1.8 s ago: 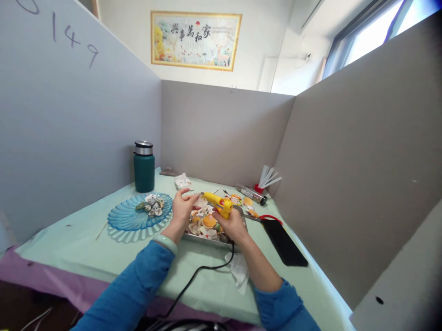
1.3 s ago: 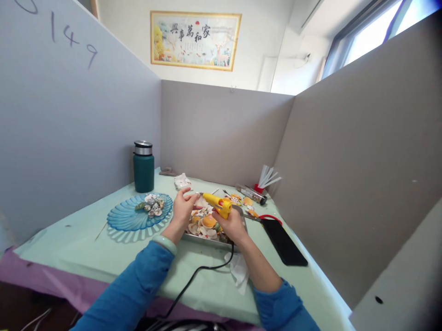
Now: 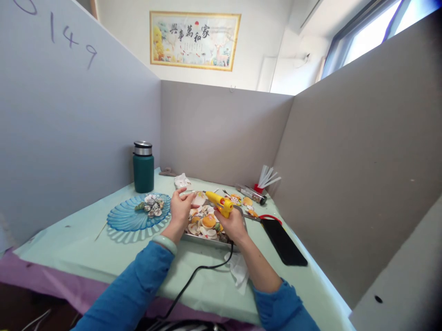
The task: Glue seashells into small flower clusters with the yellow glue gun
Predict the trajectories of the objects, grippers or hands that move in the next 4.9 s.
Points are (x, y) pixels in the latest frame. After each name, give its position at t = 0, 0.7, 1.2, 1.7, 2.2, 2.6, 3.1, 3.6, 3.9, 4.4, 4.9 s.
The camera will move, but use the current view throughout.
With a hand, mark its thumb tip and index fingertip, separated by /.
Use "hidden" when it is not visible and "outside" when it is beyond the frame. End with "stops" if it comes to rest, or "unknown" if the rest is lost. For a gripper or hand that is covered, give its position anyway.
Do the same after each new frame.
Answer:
yellow glue gun: (220, 202) (219, 203) (219, 203) (220, 203) (218, 204) (216, 205) (220, 202) (220, 202) (216, 213) (213, 224) (213, 224)
white seashell flower cluster: (198, 198) (198, 198) (198, 198) (199, 199) (199, 200) (197, 199) (197, 197) (195, 195) (197, 196) (209, 206) (214, 208)
left hand: (196, 192)/(187, 189) (197, 192)/(189, 189) (197, 193)/(189, 190) (198, 193)/(190, 188) (199, 194)/(191, 189) (197, 193)/(190, 188) (193, 192)/(186, 188) (191, 191)/(185, 188) (192, 191)/(186, 188) (205, 197)/(201, 192) (211, 202)/(208, 194)
right hand: (217, 211)/(215, 210) (216, 212)/(215, 210) (216, 211)/(215, 210) (217, 211)/(215, 210) (215, 213)/(213, 211) (214, 213)/(213, 211) (218, 212)/(217, 209) (217, 211)/(216, 209) (211, 220)/(216, 218) (219, 206)/(218, 210) (223, 205)/(221, 209)

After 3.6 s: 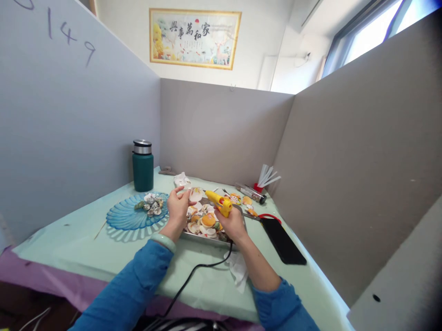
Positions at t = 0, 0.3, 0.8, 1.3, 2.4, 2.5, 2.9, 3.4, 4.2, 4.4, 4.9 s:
yellow glue gun: (220, 201) (216, 211) (212, 223) stops
white seashell flower cluster: (195, 194) (196, 195) (208, 205) (213, 207) stops
left hand: (190, 190)/(184, 187) (192, 190)/(186, 187) (205, 196)/(200, 191) (210, 200)/(207, 193) (210, 199)/(208, 191) (209, 199)/(208, 191) (209, 199)/(208, 192) (208, 199)/(208, 193) stops
right hand: (217, 210)/(216, 208) (211, 219)/(215, 217) (219, 205)/(218, 209) stops

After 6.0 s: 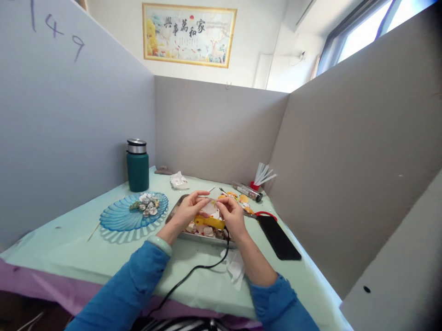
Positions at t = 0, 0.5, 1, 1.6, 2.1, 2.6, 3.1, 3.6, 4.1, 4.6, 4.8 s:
white seashell flower cluster: (210, 207) (210, 207) (211, 207) (210, 207) (210, 207) (210, 207) (209, 207) (207, 209) (205, 209) (202, 211) (202, 213)
left hand: (210, 200)/(209, 195) (212, 202)/(210, 193) (211, 203)/(209, 191) (210, 203)/(208, 191) (210, 203)/(208, 192) (211, 203)/(209, 193) (209, 201)/(206, 191) (210, 203)/(206, 188) (208, 200)/(202, 186) (206, 202)/(203, 190) (207, 203)/(205, 192)
right hand: (217, 203)/(218, 204) (217, 202)/(215, 202) (218, 203)/(216, 205) (214, 204)/(215, 205) (216, 203)/(216, 204) (216, 204)/(216, 207) (214, 204)/(215, 205) (213, 207)/(210, 209) (213, 206)/(212, 211) (211, 209)/(211, 216) (211, 210)/(212, 218)

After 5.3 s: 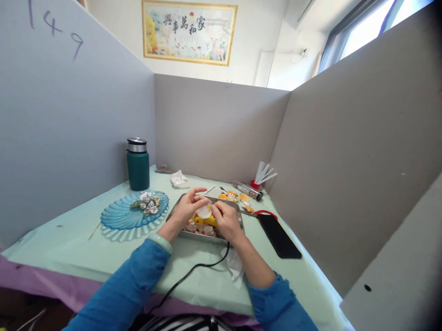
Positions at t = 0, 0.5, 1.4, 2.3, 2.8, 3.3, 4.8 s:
right hand: (214, 206)/(214, 216) (211, 208)/(211, 215) (216, 205)/(213, 197) (212, 205)/(210, 208) (212, 205)/(211, 211) (211, 207)/(209, 213) (218, 200)/(217, 201)

